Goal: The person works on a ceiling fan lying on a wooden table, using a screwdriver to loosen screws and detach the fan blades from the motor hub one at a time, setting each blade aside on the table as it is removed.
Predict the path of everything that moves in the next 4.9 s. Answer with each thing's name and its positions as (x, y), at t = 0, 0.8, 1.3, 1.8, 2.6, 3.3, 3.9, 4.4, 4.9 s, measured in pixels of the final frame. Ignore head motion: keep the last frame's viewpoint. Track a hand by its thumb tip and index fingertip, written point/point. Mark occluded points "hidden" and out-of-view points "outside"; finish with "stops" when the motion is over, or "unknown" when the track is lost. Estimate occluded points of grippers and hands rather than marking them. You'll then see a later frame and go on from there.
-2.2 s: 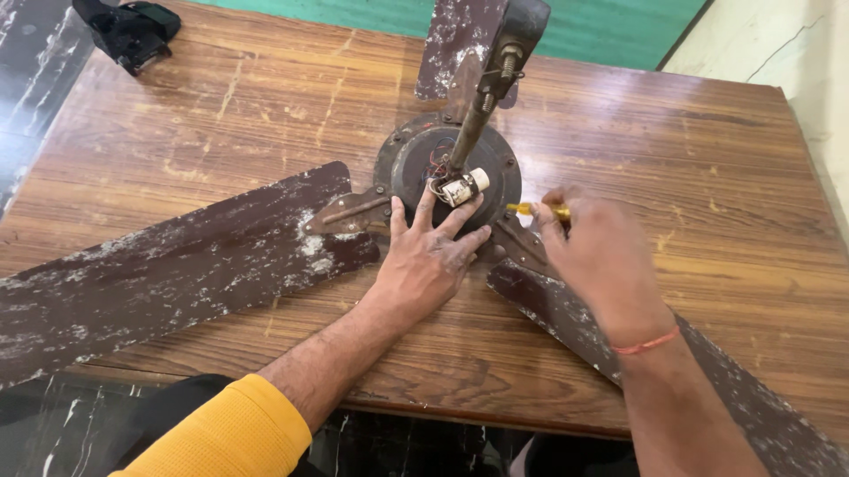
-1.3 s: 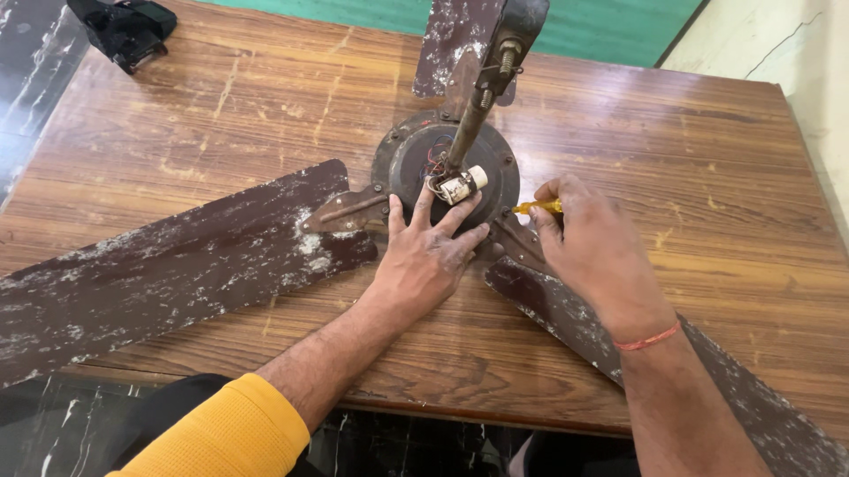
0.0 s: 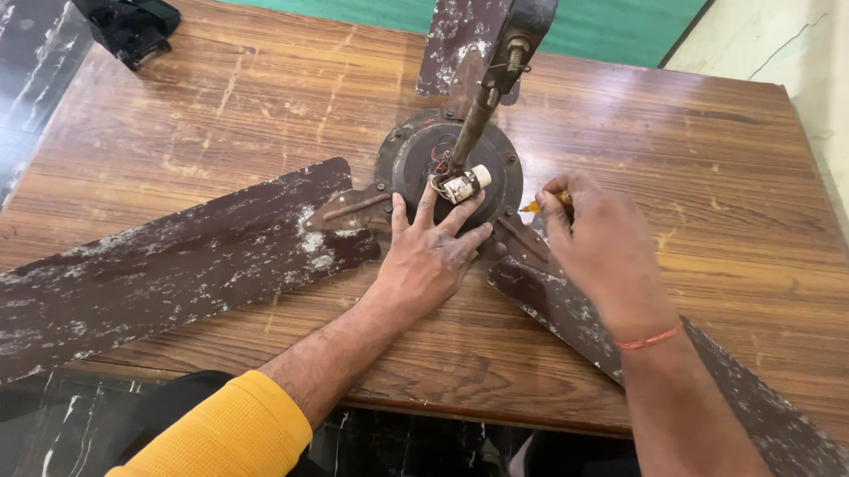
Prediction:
right hand: (543, 197)/(548, 199) (539, 202)/(545, 197) (543, 205)/(559, 204) (539, 207)/(555, 206) (537, 214)/(549, 198) (534, 211)/(554, 207) (539, 201)/(547, 191) (543, 213)/(543, 198) (548, 220)/(542, 208)

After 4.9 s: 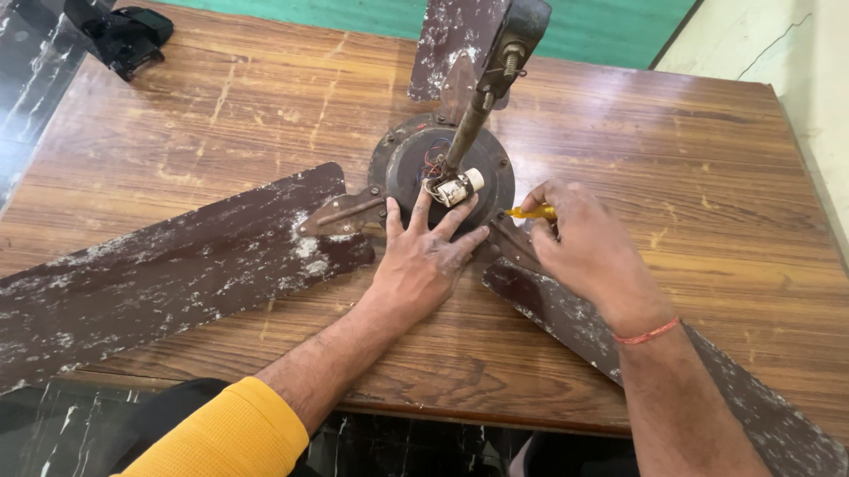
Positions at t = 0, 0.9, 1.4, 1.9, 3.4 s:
yellow screwdriver: (533, 212) (533, 214) (532, 208) (544, 196) (500, 253)
left hand: (463, 258)/(484, 232) (463, 259)/(484, 231) (464, 259)/(483, 232) (458, 259)/(482, 230) (364, 240)/(389, 249)
right hand: (540, 223)/(534, 211) (538, 222)/(536, 207) (523, 210)/(534, 207) (539, 183)/(554, 205) (500, 269)/(497, 236)

